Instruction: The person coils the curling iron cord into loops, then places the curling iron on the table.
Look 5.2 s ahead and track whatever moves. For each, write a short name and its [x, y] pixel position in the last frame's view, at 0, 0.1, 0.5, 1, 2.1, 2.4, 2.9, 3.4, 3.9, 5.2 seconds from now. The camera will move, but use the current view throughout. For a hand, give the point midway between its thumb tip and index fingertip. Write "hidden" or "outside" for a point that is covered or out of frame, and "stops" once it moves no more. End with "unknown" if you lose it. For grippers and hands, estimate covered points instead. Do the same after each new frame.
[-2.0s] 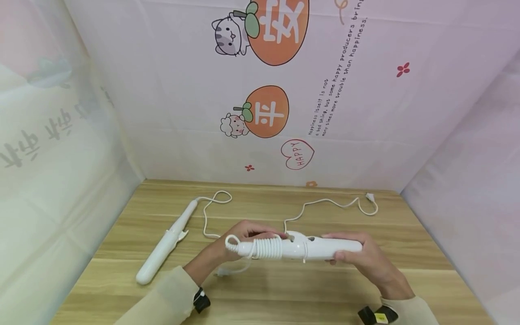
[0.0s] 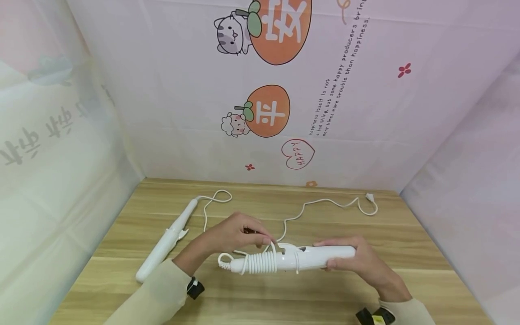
white curling iron with cord: [291, 260] [290, 259] [289, 234] [297, 224] [288, 252] [289, 257] [297, 251] [316, 245] [330, 245] [345, 248]
left hand: [276, 243] [277, 243] [274, 238] [288, 241] [277, 243] [278, 239] [290, 237] [303, 239] [312, 238] [330, 244]
right hand: [327, 255] [327, 254] [325, 238] [325, 229] [314, 251] [317, 256] [327, 255] [340, 253] [354, 253] [367, 255]

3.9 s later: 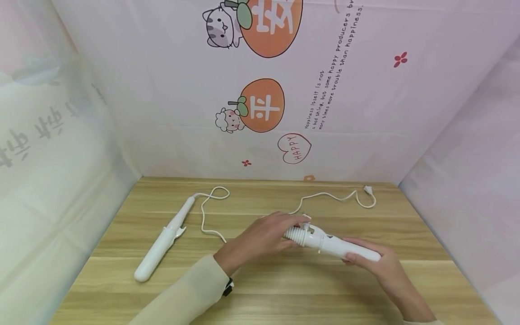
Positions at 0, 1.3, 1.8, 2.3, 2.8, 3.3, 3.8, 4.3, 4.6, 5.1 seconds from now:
white curling iron with cord: [322, 242] [339, 246] [339, 247] [338, 245] [339, 248] [354, 254] stops
left hand: [309, 234] [328, 239] [327, 240] [326, 236] [323, 232] [303, 227] [266, 223] [233, 225] [216, 228] [191, 235]
right hand: [352, 248] [365, 249] [365, 250] [365, 247] [362, 239] [330, 217] [293, 209] [270, 209] [260, 206] [245, 206]

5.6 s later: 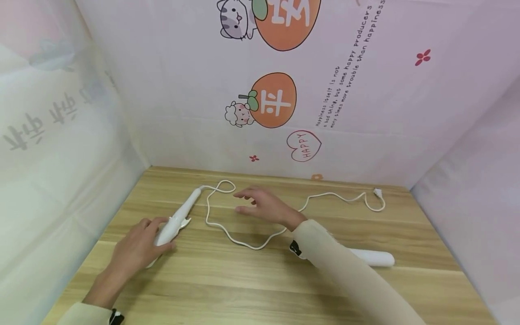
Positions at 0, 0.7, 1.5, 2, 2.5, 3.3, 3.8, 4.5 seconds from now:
white curling iron with cord: [171, 227] [172, 228] [181, 222] [192, 226] [201, 225] [199, 219] [190, 202] [194, 236]
left hand: [178, 232] [169, 238] [167, 232] [178, 232] [185, 228] [181, 220] [173, 210] [181, 236]
right hand: [240, 203] [227, 206] [227, 201] [237, 207] [248, 210] [259, 203] [261, 202] [255, 220]

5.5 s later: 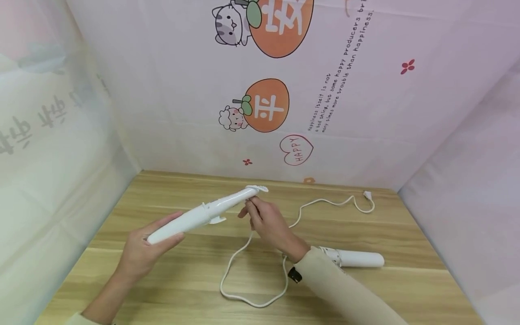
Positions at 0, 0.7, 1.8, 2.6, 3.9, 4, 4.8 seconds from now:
white curling iron with cord: [202, 215] [191, 216] [196, 224] [191, 210] [193, 235] [196, 231] [195, 214]
left hand: [186, 225] [177, 224] [178, 230] [176, 219] [173, 239] [177, 236] [181, 223]
right hand: [247, 205] [254, 213] [245, 218] [250, 214] [247, 222] [247, 223] [248, 218]

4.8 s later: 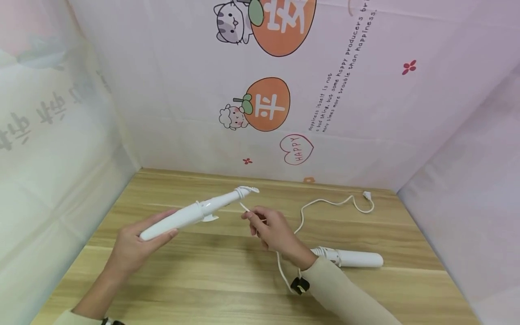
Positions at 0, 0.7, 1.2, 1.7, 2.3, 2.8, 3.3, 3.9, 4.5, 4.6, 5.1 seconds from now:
white curling iron with cord: [195, 213] [198, 236] [195, 248] [200, 226] [202, 216] [197, 223] [198, 247] [199, 248] [200, 222] [197, 220] [194, 215]
left hand: [181, 222] [183, 240] [175, 247] [181, 231] [187, 227] [182, 233] [182, 249] [177, 248] [182, 228] [181, 226] [178, 222]
right hand: [248, 218] [255, 226] [248, 231] [250, 221] [248, 216] [255, 223] [252, 242] [247, 237] [249, 220] [247, 220] [249, 225]

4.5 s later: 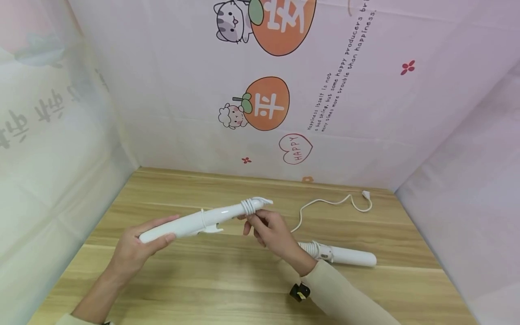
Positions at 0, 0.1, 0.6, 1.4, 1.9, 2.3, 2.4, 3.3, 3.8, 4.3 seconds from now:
white curling iron with cord: [331, 254] [331, 254] [331, 254] [331, 254] [331, 254] [331, 254] [331, 254] [331, 254] [319, 241] [325, 241]
white curling iron with cord: [199, 221] [197, 218] [193, 213] [190, 252] [192, 244] [194, 229] [196, 229] [203, 228] stops
left hand: [181, 227] [180, 224] [177, 221] [170, 250] [169, 244] [175, 234] [176, 234] [187, 239] stops
right hand: [248, 218] [246, 218] [248, 224] [245, 240] [236, 234] [240, 229] [240, 228] [246, 231] [268, 236] [279, 238]

